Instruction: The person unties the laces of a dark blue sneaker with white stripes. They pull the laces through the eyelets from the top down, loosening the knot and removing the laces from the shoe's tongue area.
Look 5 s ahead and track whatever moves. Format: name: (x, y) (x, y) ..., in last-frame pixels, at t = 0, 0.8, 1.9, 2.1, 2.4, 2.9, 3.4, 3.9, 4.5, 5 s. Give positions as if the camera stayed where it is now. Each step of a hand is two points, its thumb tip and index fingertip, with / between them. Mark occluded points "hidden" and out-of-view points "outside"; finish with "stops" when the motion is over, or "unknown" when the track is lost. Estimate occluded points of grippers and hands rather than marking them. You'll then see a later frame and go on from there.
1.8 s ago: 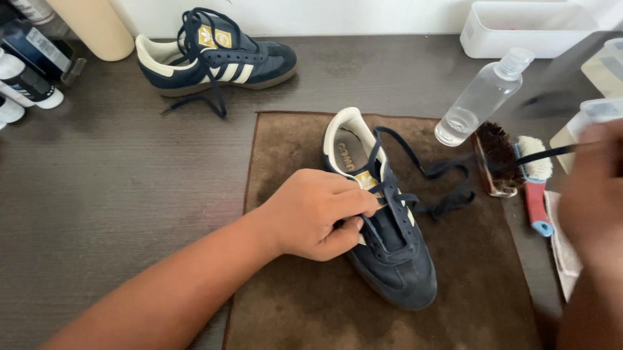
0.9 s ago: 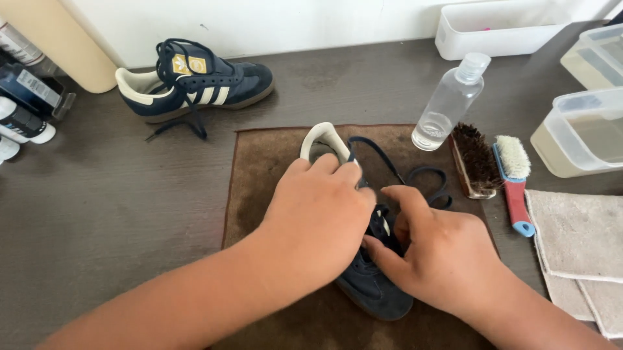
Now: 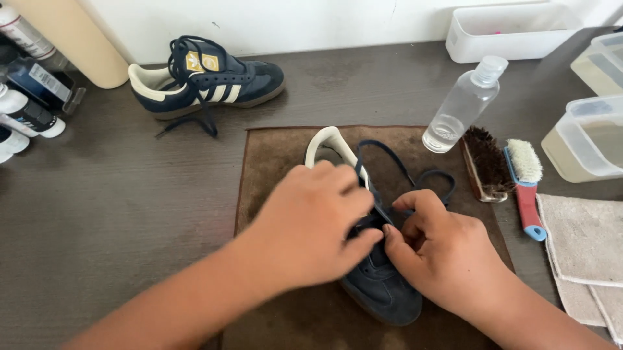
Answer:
dark blue shoelace: (405, 177) (389, 172) (387, 185) (393, 170) (395, 166) (377, 195) (372, 194) stops
left hand: (377, 234)/(353, 220) (384, 223)/(349, 228) (362, 243)/(336, 231) (371, 235)/(348, 229) (374, 227)/(355, 230) (332, 249)/(321, 249) (365, 247)/(352, 238) (361, 249)/(346, 248) (378, 235)/(353, 233) (361, 243)/(351, 248)
right hand: (390, 234)/(401, 209) (389, 236)/(396, 194) (384, 239)/(391, 185) (391, 241)/(391, 211) (404, 224)/(419, 202) (393, 233)/(400, 184) (386, 236)/(398, 178) (394, 234)/(404, 169) stops

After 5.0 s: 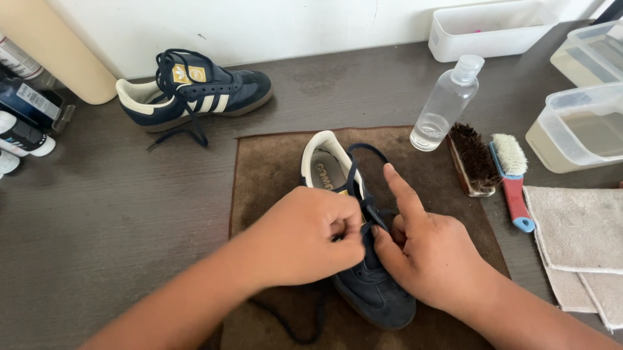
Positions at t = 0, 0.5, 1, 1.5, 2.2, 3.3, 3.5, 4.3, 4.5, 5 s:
dark blue sneaker with white stripes: (366, 235) (350, 236) (347, 237) (354, 232) (356, 229) (352, 238) (356, 235) (349, 236) (352, 235) (346, 242)
dark blue shoelace: (358, 198) (351, 240) (355, 241) (355, 209) (358, 207) (348, 208) (362, 197) (344, 214) (370, 191) (339, 196)
left hand: (352, 244)/(341, 250) (297, 294)/(290, 297) (296, 312)/(266, 317) (347, 300)/(328, 285) (335, 319)/(320, 320) (322, 239)/(329, 225) (323, 233)/(332, 222) (323, 237)/(329, 220) stops
right hand: (381, 235)/(391, 168) (373, 238)/(389, 187) (378, 228)/(398, 235) (382, 223)/(402, 230) (385, 220)/(406, 228) (370, 203)/(376, 210) (392, 181)/(388, 184) (366, 200)/(376, 213) (423, 154)/(431, 176) (346, 219)/(357, 227)

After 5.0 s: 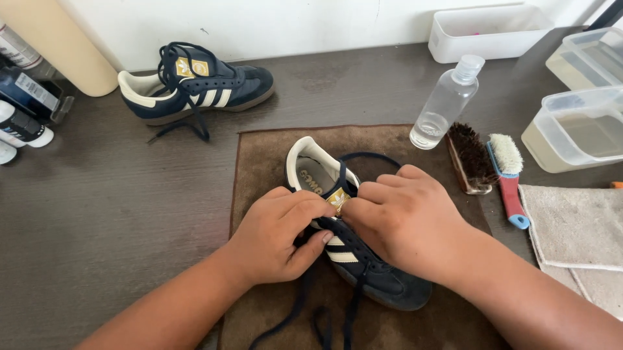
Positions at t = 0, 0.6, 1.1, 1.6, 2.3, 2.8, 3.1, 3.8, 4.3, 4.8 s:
dark blue sneaker with white stripes: (349, 233) (357, 227) (354, 226) (346, 229) (355, 225) (354, 226) (352, 226) (343, 232) (357, 225) (363, 226)
dark blue shoelace: (343, 189) (384, 189) (361, 198) (373, 186) (403, 184) (370, 188) (409, 175) (355, 181) (386, 180) (381, 173)
left hand: (329, 232)/(331, 213) (326, 230)/(331, 216) (324, 230)/(330, 214) (325, 230)/(329, 215) (324, 228)/(331, 214) (326, 230)/(331, 214) (324, 226)/(330, 215) (323, 227)/(328, 217) (326, 228)/(330, 216) (329, 200)/(339, 197)
right hand: (348, 211)/(359, 220) (443, 141)/(444, 138) (413, 186)/(413, 207) (355, 214)/(348, 192) (429, 165)/(436, 148) (401, 179)/(410, 204) (488, 126)/(484, 127) (365, 223)/(347, 211) (427, 184)/(433, 174) (406, 215)/(399, 176)

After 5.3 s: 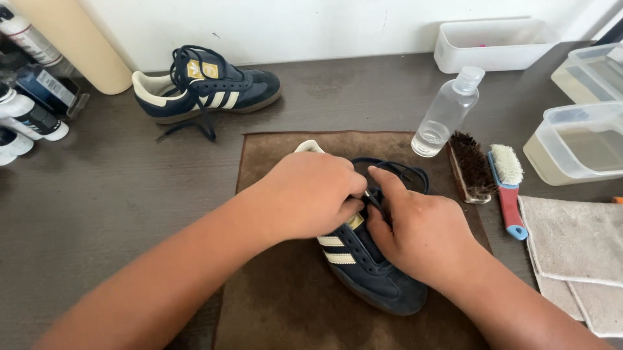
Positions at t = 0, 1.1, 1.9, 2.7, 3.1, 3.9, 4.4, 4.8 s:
dark blue sneaker with white stripes: (358, 235) (360, 219) (368, 235) (363, 219) (362, 221) (367, 223) (363, 218) (366, 223)
dark blue shoelace: (393, 169) (311, 194) (381, 179) (193, 180) (368, 187) (355, 190) (307, 194) (357, 193)
left hand: (353, 201)/(337, 211) (247, 195)/(210, 209) (371, 201)/(356, 201) (154, 204)/(178, 161) (359, 182)/(337, 193) (355, 190)/(338, 197) (304, 178)/(288, 189) (363, 202)/(344, 196)
right hand: (374, 211)/(376, 168) (386, 199)/(389, 157) (389, 203)/(385, 170) (391, 201)/(392, 173) (383, 201)/(389, 174) (392, 203)/(393, 162) (392, 201)/(397, 157) (381, 209)/(393, 178)

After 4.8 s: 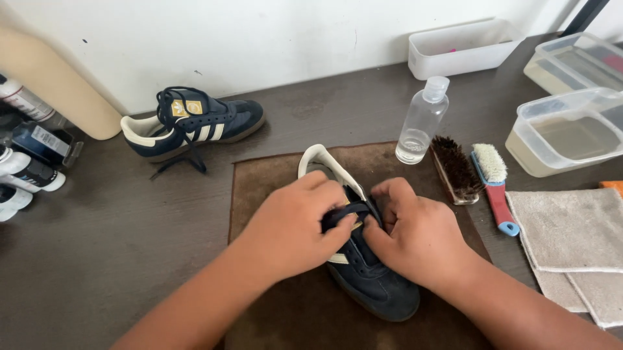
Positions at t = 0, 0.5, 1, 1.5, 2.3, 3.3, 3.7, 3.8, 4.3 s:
dark blue sneaker with white stripes: (358, 239) (362, 237) (362, 237) (355, 242) (354, 234) (366, 239) (364, 243) (363, 238) (364, 225)
dark blue shoelace: (345, 212) (353, 207) (355, 208) (365, 206) (312, 216) (368, 216) (365, 210) (342, 209) (323, 211)
left hand: (350, 221)/(331, 217) (350, 212)/(348, 213) (351, 212)/(350, 210) (352, 214)/(344, 210) (313, 185)/(334, 188) (363, 206)/(362, 197) (358, 210)/(356, 215) (350, 213)/(347, 221) (326, 203)/(330, 213)
right hand: (371, 224)/(379, 192) (382, 208)/(366, 189) (378, 208)/(369, 195) (371, 222)/(370, 170) (383, 216)/(366, 187) (373, 207)/(379, 166) (382, 212)/(379, 164) (382, 212)/(380, 163) (380, 201)/(380, 174)

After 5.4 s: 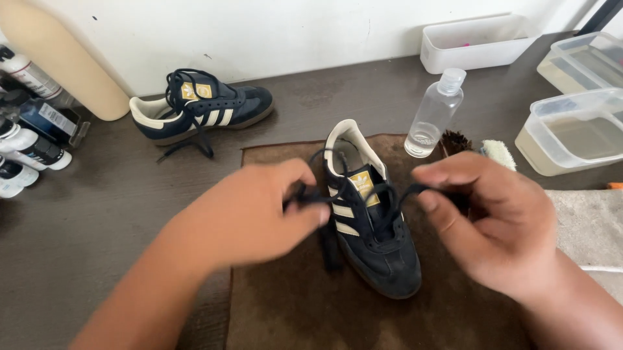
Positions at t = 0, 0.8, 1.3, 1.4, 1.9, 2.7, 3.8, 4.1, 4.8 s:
dark blue shoelace: (380, 198) (383, 161) (417, 203) (427, 220) (397, 212) (392, 183) (399, 207) (399, 205) (381, 173)
left hand: (324, 209)/(309, 196) (371, 180)/(404, 177) (385, 249)/(386, 150) (411, 275)/(417, 155) (370, 198)/(386, 207) (356, 186)/(370, 193) (377, 201)/(375, 226) (377, 200)/(374, 219) (322, 163)/(327, 186)
right hand: (425, 199)/(425, 175) (343, 263)/(375, 275) (440, 189)/(427, 207) (453, 198)/(425, 210) (429, 229)/(405, 222) (428, 182)/(423, 162) (416, 203)/(409, 194) (401, 233)/(383, 194) (446, 172)/(418, 168)

